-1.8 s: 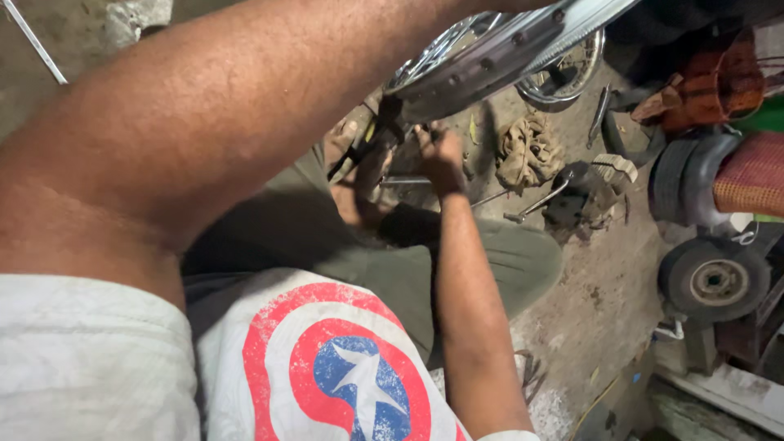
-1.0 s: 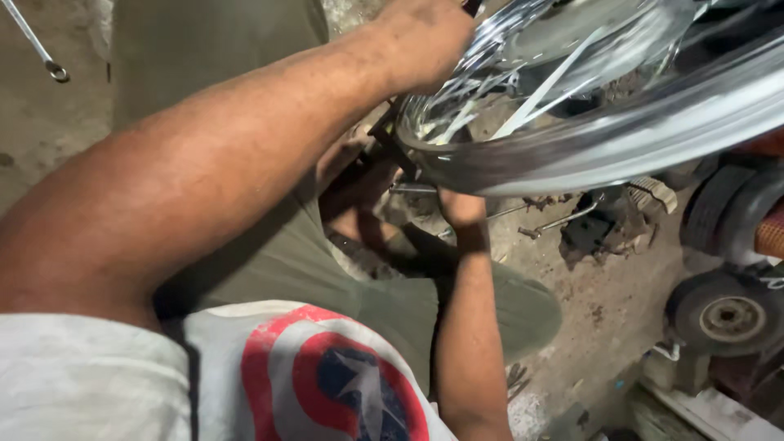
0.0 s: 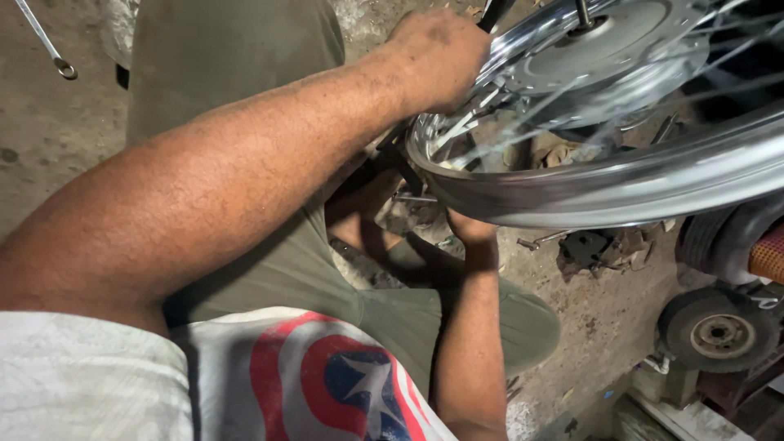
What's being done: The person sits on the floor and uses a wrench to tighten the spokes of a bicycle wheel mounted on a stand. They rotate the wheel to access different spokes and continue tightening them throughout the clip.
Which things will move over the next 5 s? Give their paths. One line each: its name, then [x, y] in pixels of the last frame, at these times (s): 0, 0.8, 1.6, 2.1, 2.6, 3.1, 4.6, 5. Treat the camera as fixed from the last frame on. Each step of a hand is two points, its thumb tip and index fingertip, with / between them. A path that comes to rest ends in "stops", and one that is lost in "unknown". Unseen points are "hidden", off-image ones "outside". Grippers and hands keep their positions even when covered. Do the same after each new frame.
chrome spoked wheel: [606, 113] [608, 101] [545, 101] [544, 114] [543, 116] [550, 116] [593, 139] [570, 132]
left hand: [445, 86]/[458, 71] [447, 69]/[452, 58] [429, 53]/[444, 29] [384, 136]/[413, 120] [411, 147]/[426, 128] [415, 143]/[422, 125] [550, 146]/[557, 86] [447, 156]/[484, 112]
right hand: [452, 187]/[454, 174] [445, 174]/[448, 160] [433, 153]/[441, 142] [433, 155]/[434, 149] [434, 150]/[443, 150] [434, 153]/[440, 143] [435, 149]/[455, 144] [436, 148]/[447, 137]

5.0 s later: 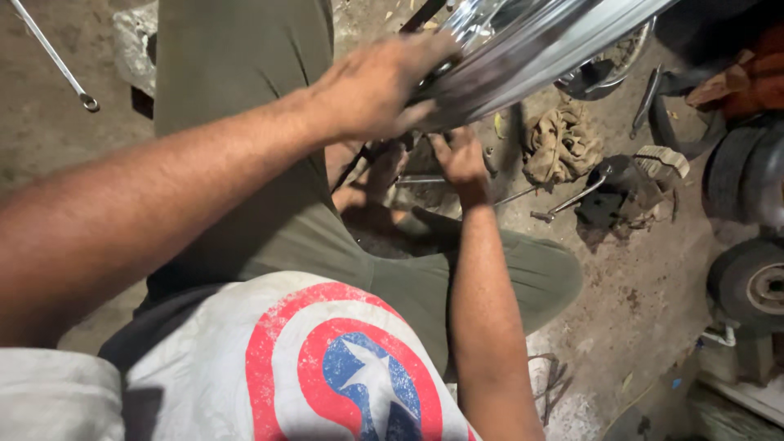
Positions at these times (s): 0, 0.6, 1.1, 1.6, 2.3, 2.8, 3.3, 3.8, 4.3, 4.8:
chrome spoked wheel: [539, 51] [518, 58] [519, 57] [519, 55] [492, 66] [495, 69] [497, 71] [500, 74] [503, 70] [478, 78]
left hand: [432, 107]/[455, 53] [393, 107]/[407, 87] [384, 110]/[407, 95] [376, 118]/[396, 97] [366, 113]/[389, 85] unknown
right hand: [430, 132]/[438, 121] [431, 135]/[437, 131] [428, 134]/[438, 126] [432, 136]/[438, 130] [428, 136]/[435, 129] [423, 142]/[434, 138] [421, 146]/[424, 137] [429, 144]/[436, 126] [423, 146]/[427, 138] [421, 141]/[423, 132]

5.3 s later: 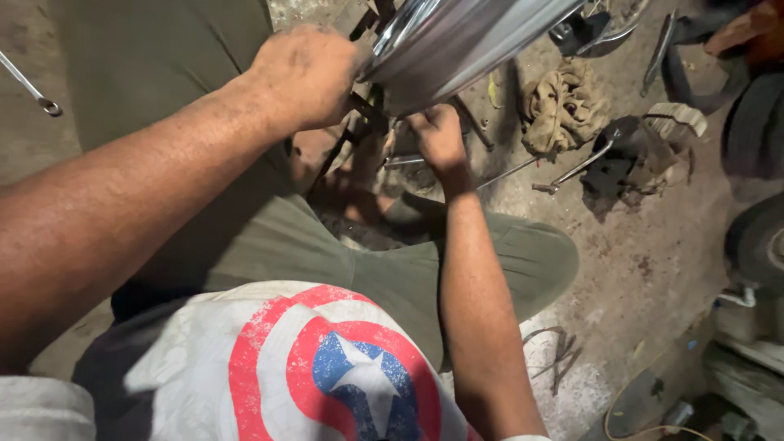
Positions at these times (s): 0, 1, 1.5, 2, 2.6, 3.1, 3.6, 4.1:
chrome spoked wheel: [459, 47] [473, 46] [466, 49] [471, 44] [477, 42] [476, 46] [481, 39] [495, 25]
left hand: [332, 99]/[355, 67] [344, 93]/[361, 67] [341, 100]/[357, 75] [351, 102]/[360, 77] [360, 96]/[370, 79] [366, 98]/[367, 82] [364, 97]/[377, 80] [409, 75]/[412, 33]
right hand: [410, 114]/[405, 113] [415, 114]/[409, 102] [413, 117]/[420, 101] [409, 115]/[413, 100] [412, 116]/[416, 104] [412, 117]/[417, 102] [417, 118]/[429, 112] [415, 115]/[417, 104]

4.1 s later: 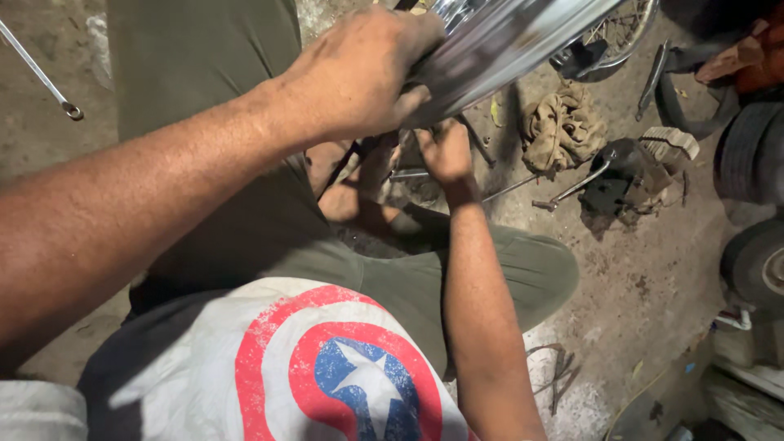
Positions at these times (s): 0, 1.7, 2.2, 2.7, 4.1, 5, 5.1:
chrome spoked wheel: [502, 47] hidden hidden [488, 63] [488, 62] [487, 57] [487, 55]

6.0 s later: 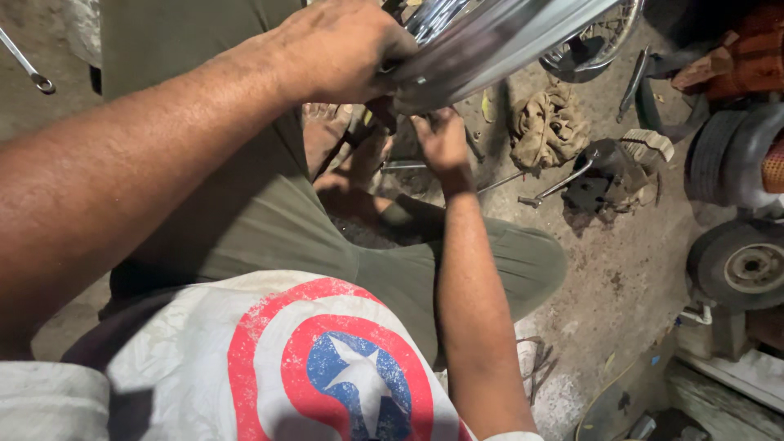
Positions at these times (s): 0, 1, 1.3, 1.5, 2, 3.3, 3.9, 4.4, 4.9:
left hand: [396, 87]/[406, 68] [385, 89]/[398, 69] [381, 90]/[390, 76] [412, 76]/[405, 59] [477, 34]/outside [397, 82]/[403, 53] [397, 80]/[398, 54] [399, 81]/[405, 51] [396, 82]/[404, 54]

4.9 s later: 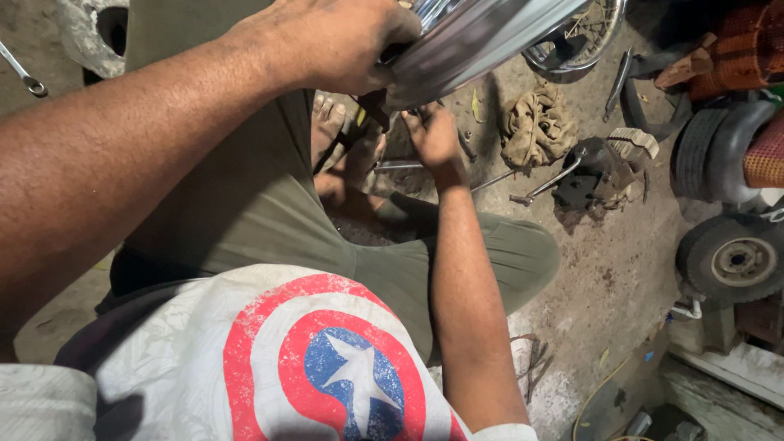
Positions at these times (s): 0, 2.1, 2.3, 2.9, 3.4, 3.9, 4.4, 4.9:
chrome spoked wheel: [475, 43] [537, 37] [534, 32] [543, 32] [545, 32] [543, 39] stops
left hand: [389, 81]/[396, 54] [401, 30]/[410, 9] [386, 52]/[393, 35] [385, 59]/[392, 46] [389, 59]/[394, 44] [385, 65]/[395, 46] [390, 62]/[394, 41] [386, 63]/[391, 40]
right hand: [405, 116]/[408, 105] [423, 136]/[429, 118] [429, 144]/[423, 127] [429, 137]/[422, 126] [421, 145]/[427, 133] [460, 134]/[467, 116] [448, 143]/[461, 123] [418, 167]/[432, 148]

